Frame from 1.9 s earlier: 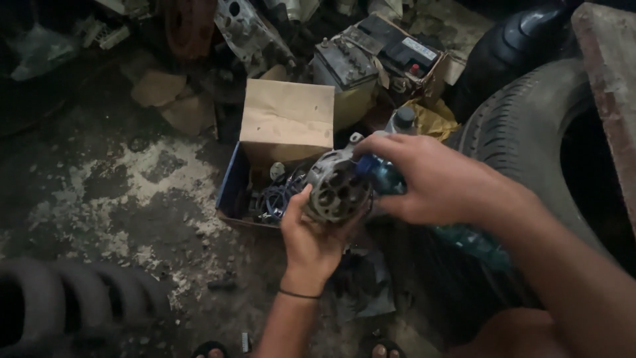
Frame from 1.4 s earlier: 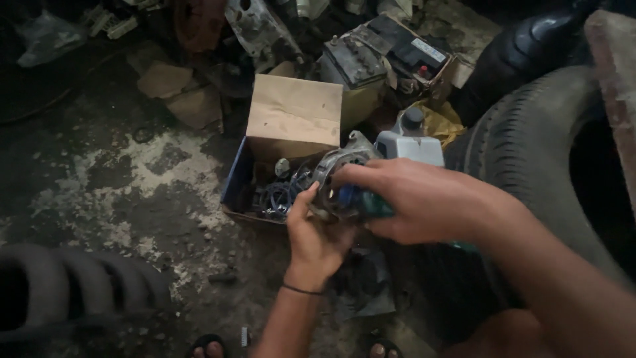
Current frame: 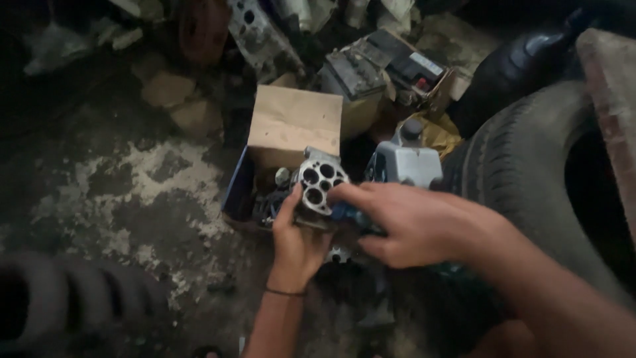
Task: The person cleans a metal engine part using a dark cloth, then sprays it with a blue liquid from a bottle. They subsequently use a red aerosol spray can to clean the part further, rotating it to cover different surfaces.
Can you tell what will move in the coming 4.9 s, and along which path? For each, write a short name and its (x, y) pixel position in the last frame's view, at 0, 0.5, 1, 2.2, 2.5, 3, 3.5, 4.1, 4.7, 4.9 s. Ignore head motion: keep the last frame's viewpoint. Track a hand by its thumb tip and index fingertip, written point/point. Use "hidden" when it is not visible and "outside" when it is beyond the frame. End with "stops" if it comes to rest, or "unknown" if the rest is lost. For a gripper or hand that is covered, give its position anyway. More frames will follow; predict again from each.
plastic bottle with blue cap: (409, 246) (420, 250) (425, 238) (417, 240) (419, 241) (419, 243) (421, 233) (422, 230) (423, 236) (418, 240)
left hand: (298, 187)/(323, 174) (320, 194)/(326, 186) (317, 202)/(318, 176) (286, 185)/(311, 167) (301, 186)/(307, 155) (329, 201)/(304, 156) (346, 214)/(312, 158) (342, 215)/(310, 162) (285, 186)/(321, 170) (285, 177)/(323, 165)
right hand: (359, 247)/(327, 206) (371, 246)/(335, 213) (383, 236)/(346, 197) (374, 242)/(338, 200) (371, 247)/(336, 207) (368, 247)/(332, 211) (374, 235)/(341, 194) (378, 233)/(345, 190) (378, 239)/(340, 191) (373, 246)/(334, 200)

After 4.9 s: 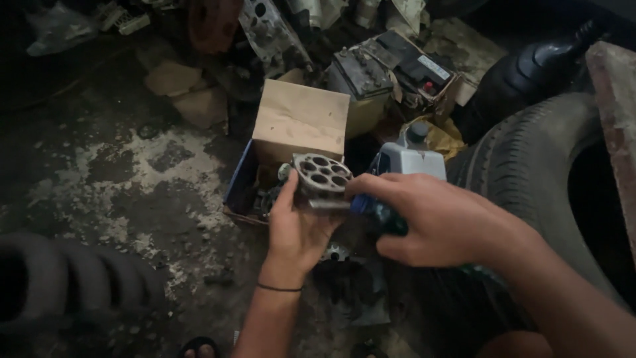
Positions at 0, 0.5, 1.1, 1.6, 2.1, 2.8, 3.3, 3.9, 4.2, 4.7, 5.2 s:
round metal engine part with bores: (321, 180) (320, 180) (321, 178) (327, 174) (336, 189) (316, 176) (324, 175) (321, 180) (315, 180) (315, 190) (317, 186)
left hand: (293, 172)/(330, 162) (295, 178)/(325, 163) (283, 168)/(325, 175) (342, 189)/(340, 183) (346, 191)/(347, 174) (321, 191)/(316, 163) (320, 190)/(334, 151) (316, 187)/(325, 156) (321, 183)/(317, 159) (305, 170)/(315, 168) (290, 170)/(311, 168)

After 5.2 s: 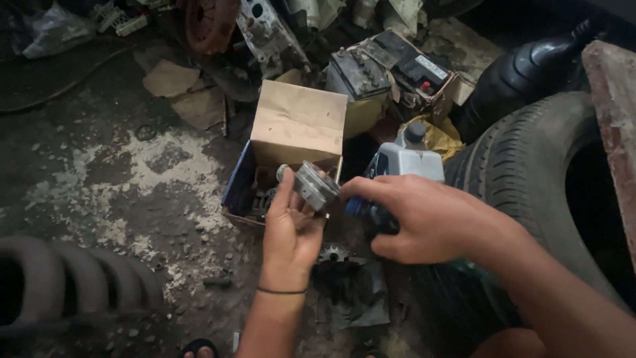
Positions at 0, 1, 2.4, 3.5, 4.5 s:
round metal engine part with bores: (314, 187) (310, 189) (318, 205) (326, 204) (322, 191)
left hand: (287, 172)/(308, 169) (269, 188)/(298, 167) (283, 201)/(306, 189) (316, 194)/(334, 191) (344, 194)/(314, 198)
right hand: (378, 243)/(338, 201) (379, 242)/(340, 201) (389, 236)/(351, 192) (385, 248)/(345, 216) (382, 232)/(352, 182)

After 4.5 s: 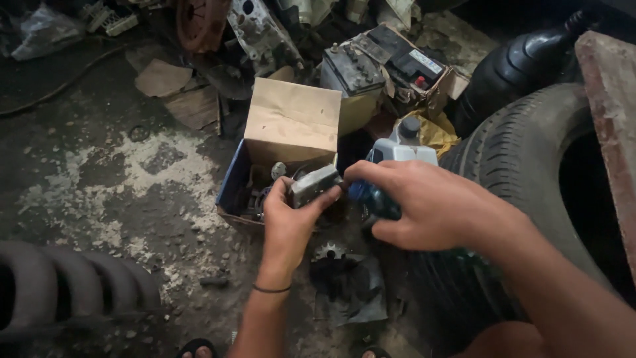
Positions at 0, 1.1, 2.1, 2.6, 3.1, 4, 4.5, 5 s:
round metal engine part with bores: (315, 187) (322, 187) (305, 180) (304, 184) (303, 183) (310, 195) (319, 199) (315, 187)
left hand: (337, 190)/(307, 194) (342, 198)/(317, 196) (276, 171)/(306, 160) (263, 174)/(314, 166) (263, 173)/(310, 163) (277, 169)/(319, 165) (289, 174)/(322, 167) (304, 177)/(315, 151)
right hand: (375, 227)/(344, 177) (375, 235)/(336, 197) (371, 236)/(334, 195) (375, 230)/(338, 186) (380, 229)/(347, 182) (374, 239)/(334, 203) (378, 232)/(342, 190) (375, 223)/(346, 186)

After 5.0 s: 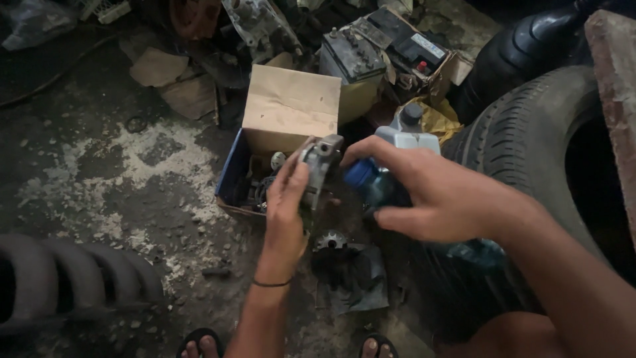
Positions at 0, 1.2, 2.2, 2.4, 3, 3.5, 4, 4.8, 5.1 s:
round metal engine part with bores: (315, 177) (338, 170) (384, 199) (403, 215) (425, 240) (461, 279) (480, 314) (419, 217) (326, 187)
plastic bottle with blue cap: (422, 214) (387, 188) (419, 268) (415, 269) (409, 267) stops
red aerosol spray can: hidden hidden (510, 357) (510, 357) (510, 357) (510, 357) (483, 346) (497, 287) (421, 228)
left hand: (303, 167)/(314, 140) (326, 166)/(317, 133) (377, 195)/(369, 161) (404, 211)/(394, 175) (431, 233)/(417, 202) (467, 270)/(461, 241) (481, 307)/(473, 278) (392, 198)/(430, 197) (268, 151)/(326, 135)
right hand: (376, 214)/(346, 176) (367, 189)/(364, 128) (407, 265)/(425, 244) (405, 265)/(423, 247) (442, 328)/(447, 300) outside outside/(504, 357) (513, 306)/(506, 256) (460, 235)/(433, 180)

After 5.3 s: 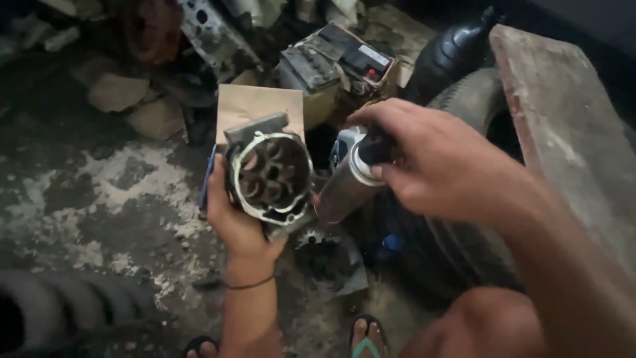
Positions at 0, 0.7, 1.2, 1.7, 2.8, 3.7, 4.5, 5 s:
round metal engine part with bores: (268, 176) (287, 190) (287, 187) (298, 190) (277, 196) (292, 198) (293, 195) (282, 191)
red aerosol spray can: (350, 179) (353, 167) (353, 134) (375, 134) (339, 221) (362, 216) (361, 222) (362, 227)
left hand: (216, 160)/(246, 133) (255, 175)/(280, 158) (246, 181)/(271, 158) (259, 186)/(281, 166) (245, 186)/(273, 173) (266, 185)/(288, 176) (267, 191)/(280, 183) (257, 194)/(281, 176)
right hand: (380, 174)/(351, 123) (391, 174)/(366, 154) (349, 107)/(381, 59) (376, 106)/(408, 80) (316, 199)/(314, 203) (326, 199)/(331, 207) (328, 202)/(335, 209) (326, 210)/(330, 218)

